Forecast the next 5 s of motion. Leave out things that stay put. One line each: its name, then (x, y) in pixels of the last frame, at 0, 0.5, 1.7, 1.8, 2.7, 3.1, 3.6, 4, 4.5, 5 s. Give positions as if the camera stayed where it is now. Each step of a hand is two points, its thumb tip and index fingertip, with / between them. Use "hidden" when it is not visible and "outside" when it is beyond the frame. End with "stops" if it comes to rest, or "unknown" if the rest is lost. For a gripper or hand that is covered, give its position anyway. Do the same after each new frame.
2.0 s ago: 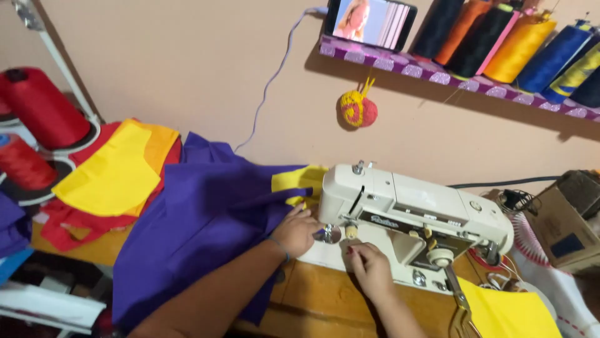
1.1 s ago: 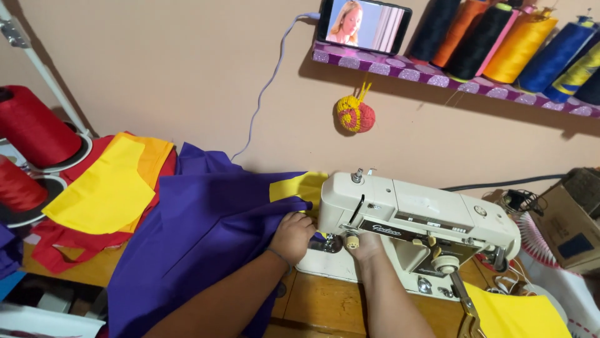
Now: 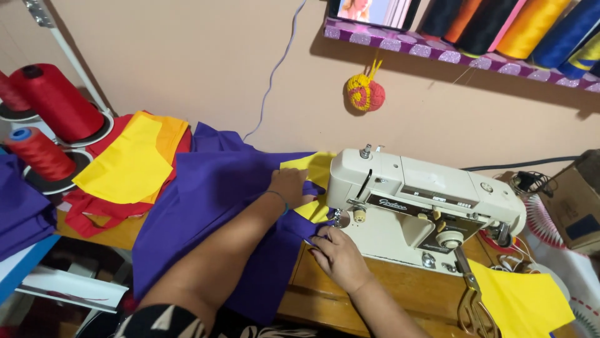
left hand: (316, 199)/(305, 179) (304, 166)/(304, 158) (327, 250)/(340, 238) (325, 244)/(335, 227) (274, 252)/(290, 237) (326, 247)/(333, 229) (336, 234)/(335, 212) (334, 236)/(337, 221) (326, 248)/(334, 225) (336, 265)/(333, 223)
right hand: (312, 249)/(311, 239) (297, 244)/(300, 239) (323, 279)/(323, 255) (321, 278)/(324, 255) (323, 277)/(328, 255) (324, 277)/(328, 253) (324, 278)/(328, 255) (325, 277)/(330, 253) (328, 272)/(331, 249) (360, 242)/(348, 230)

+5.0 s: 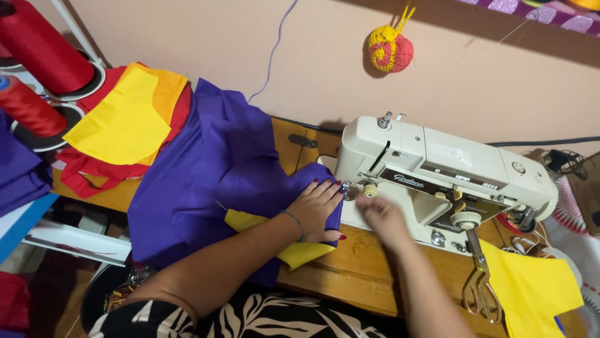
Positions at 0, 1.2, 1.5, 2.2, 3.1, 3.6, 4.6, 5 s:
right hand: (368, 216)/(356, 202) (372, 185)/(368, 196) (432, 208)/(418, 220) (434, 194)/(449, 202) (437, 191)/(451, 197) (343, 239)/(339, 222) (343, 248)/(332, 231) (343, 248)/(331, 231)

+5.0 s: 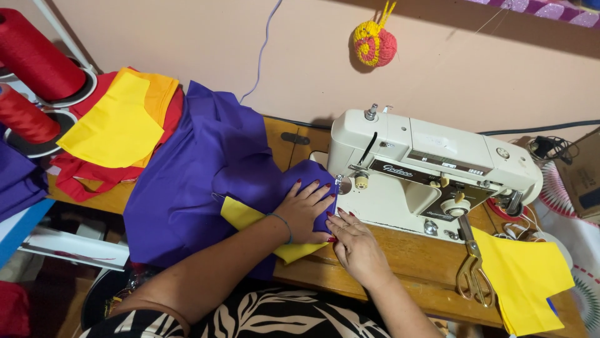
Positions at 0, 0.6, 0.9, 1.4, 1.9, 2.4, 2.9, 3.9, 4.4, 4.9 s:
purple fabric garment with yellow facing: (220, 178) (221, 178) (222, 177) (223, 175) (222, 174) (222, 174) (221, 174) (224, 167) (227, 170) (233, 190)
left hand: (331, 239)/(333, 197) (330, 236)/(333, 195) (331, 233)/(334, 192) (332, 224)/(332, 184) (334, 216)/(332, 178) (338, 207)/(333, 172) (344, 201)/(336, 170) (294, 190)/(283, 165) (291, 206)/(287, 209) (336, 297)/(327, 298)
right hand: (339, 240)/(326, 224) (339, 240)/(327, 224) (339, 240)/(329, 221) (340, 237)/(330, 216) (342, 227)/(332, 209) (345, 221)/(337, 201) (344, 221)/(337, 214) (341, 222)/(336, 203) (334, 227)/(341, 196) (337, 258)/(329, 247)

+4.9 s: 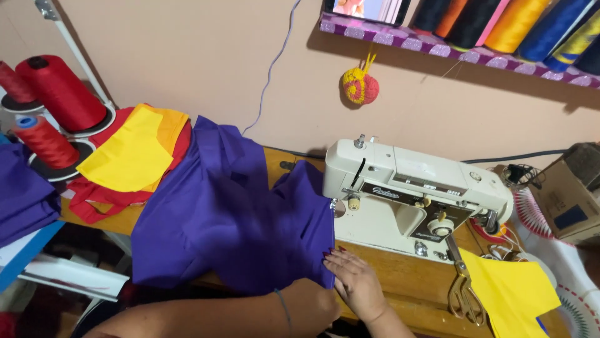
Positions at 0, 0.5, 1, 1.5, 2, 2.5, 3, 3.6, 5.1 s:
left hand: (330, 315)/(322, 316) (328, 258)/(326, 227) (319, 253)/(326, 225) (320, 248)/(327, 218) (322, 238)/(327, 208) (325, 231)/(328, 202) (327, 224)/(329, 198) (326, 208)/(332, 201) (309, 263)/(317, 241)
right hand: (330, 274)/(323, 264) (324, 288)/(317, 274) (322, 283)/(318, 272) (318, 283)/(317, 267) (315, 282)/(320, 258) (315, 284)/(323, 250) (318, 272)/(326, 238) (316, 267)/(325, 236) (322, 251)/(326, 229)

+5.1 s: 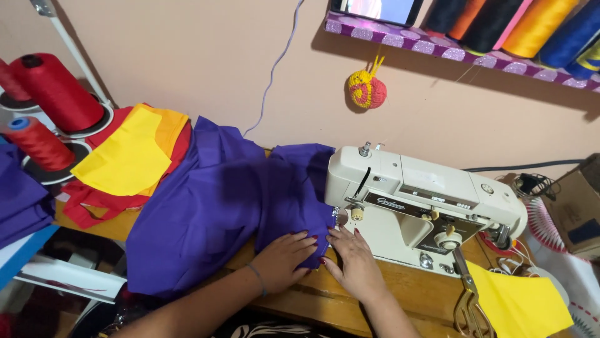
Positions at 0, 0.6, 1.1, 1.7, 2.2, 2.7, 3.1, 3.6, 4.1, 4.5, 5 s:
left hand: (308, 271)/(316, 248) (324, 249)/(330, 247) (312, 233)/(316, 233) (323, 249)/(329, 229) (322, 249)/(328, 224) (324, 240)/(330, 216) (325, 233)/(330, 211) (326, 226)/(332, 203) (328, 217)/(335, 202) (330, 209)/(335, 200) (329, 203)/(335, 187)
right hand: (321, 259)/(326, 237) (330, 251)/(328, 242) (328, 251)/(327, 249) (325, 280)/(322, 273) (321, 285)/(319, 273) (321, 284)/(320, 273) (320, 285)/(320, 274) (321, 284)/(321, 275) (344, 277)/(340, 273) (446, 248)/(486, 197) (450, 248)/(484, 199)

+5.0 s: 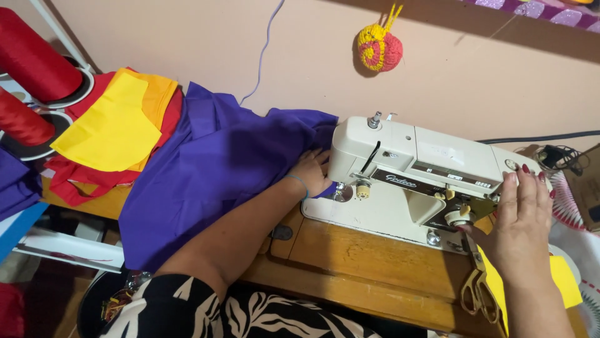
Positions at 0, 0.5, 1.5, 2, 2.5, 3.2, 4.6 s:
purple fabric garment with yellow facing: (225, 173) (223, 174) (221, 178) (221, 176) (220, 178) (215, 174) (213, 173)
gold-handled scissors: (477, 270) (477, 270) (477, 270) (477, 270) (477, 270) (477, 270) (486, 307)
left hand: (334, 177)/(340, 160) (336, 175)/(338, 158) (334, 178)/(338, 174) (333, 178)/(331, 181) (330, 180)/(334, 178) (327, 183)/(321, 181) (309, 188)/(310, 194)
right hand: (464, 228)/(511, 178) (482, 224)/(529, 164) (548, 193)/(545, 175) (544, 205)/(551, 180) (390, 220)/(382, 214) (362, 177)/(354, 180) outside/(455, 325)

